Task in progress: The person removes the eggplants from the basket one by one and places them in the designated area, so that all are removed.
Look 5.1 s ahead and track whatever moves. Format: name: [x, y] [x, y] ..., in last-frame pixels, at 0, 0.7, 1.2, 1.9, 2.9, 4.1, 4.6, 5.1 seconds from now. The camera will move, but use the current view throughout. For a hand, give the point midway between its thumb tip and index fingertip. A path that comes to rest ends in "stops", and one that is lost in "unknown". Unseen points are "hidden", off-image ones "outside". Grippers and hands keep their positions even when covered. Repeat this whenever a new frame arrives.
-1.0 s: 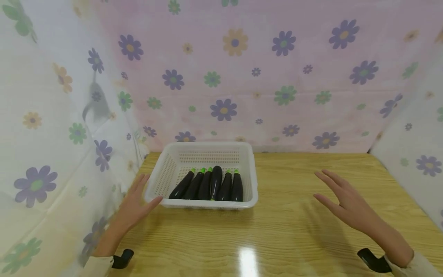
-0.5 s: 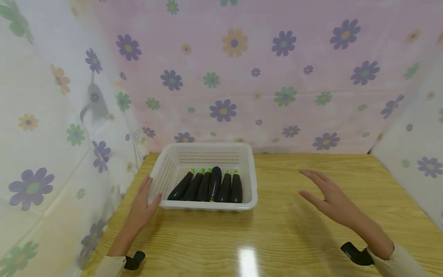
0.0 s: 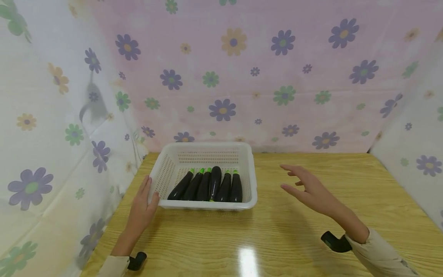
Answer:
dark purple eggplant: [237, 188] [237, 188] [237, 188] [237, 188] [235, 189] [236, 177] [242, 170] [249, 163]
right hand: [286, 176] [263, 167] [251, 164] [235, 171] [233, 185] [236, 172] [242, 164] [248, 155]

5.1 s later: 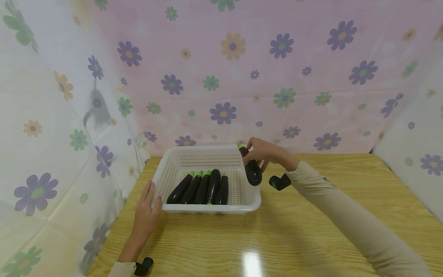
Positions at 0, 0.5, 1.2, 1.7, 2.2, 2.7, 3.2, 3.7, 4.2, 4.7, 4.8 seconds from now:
dark purple eggplant: [251, 165] [259, 162] [265, 162] [268, 165] [269, 166] [268, 168] [268, 170] stops
right hand: [249, 157] [257, 153] [265, 153] [268, 156] [270, 158] [270, 159] [270, 161] stops

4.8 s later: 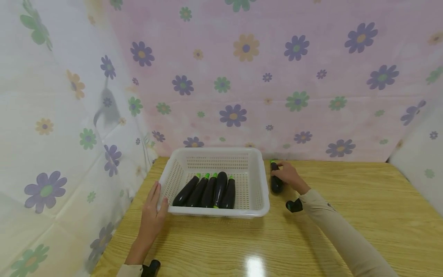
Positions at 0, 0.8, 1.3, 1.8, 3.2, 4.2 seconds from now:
right hand: [279, 170] [279, 169] [280, 166] [278, 161] [259, 162] [238, 177]

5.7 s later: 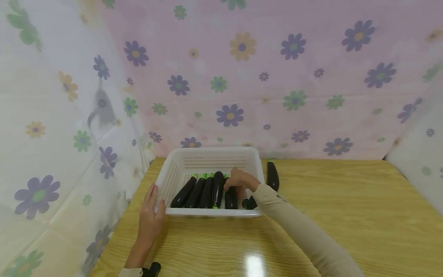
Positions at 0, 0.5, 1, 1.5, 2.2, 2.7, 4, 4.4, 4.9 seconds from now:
dark purple eggplant: [230, 193] [233, 190] [233, 185] [234, 180] [244, 176] [256, 174] [275, 172] [278, 172] [282, 172]
right hand: [234, 180] [235, 181] [233, 176] [231, 169] [241, 164] [254, 162] [275, 159] [278, 161] [283, 161]

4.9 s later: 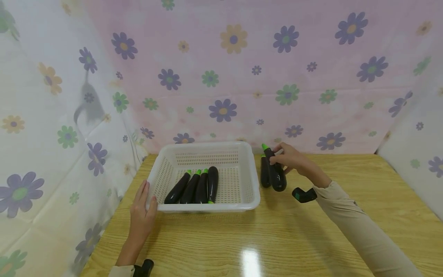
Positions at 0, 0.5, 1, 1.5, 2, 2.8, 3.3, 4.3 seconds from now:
right hand: [276, 156] [279, 158] [281, 164] [281, 167] [281, 166] [280, 162] [281, 162] [275, 157]

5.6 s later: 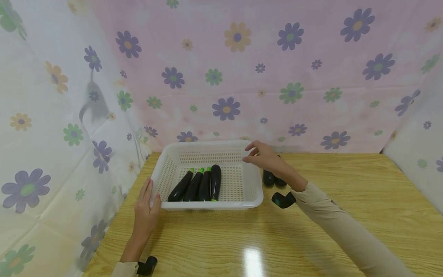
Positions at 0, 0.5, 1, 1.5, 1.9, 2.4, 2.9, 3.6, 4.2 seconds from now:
dark purple eggplant: [215, 182] [215, 182] [215, 182] [215, 182] [215, 182] [215, 182] [215, 182] [219, 183] [224, 178]
right hand: [248, 155] [238, 159] [230, 162] [226, 165] [222, 169] [221, 170] [219, 172] [222, 169] [222, 172]

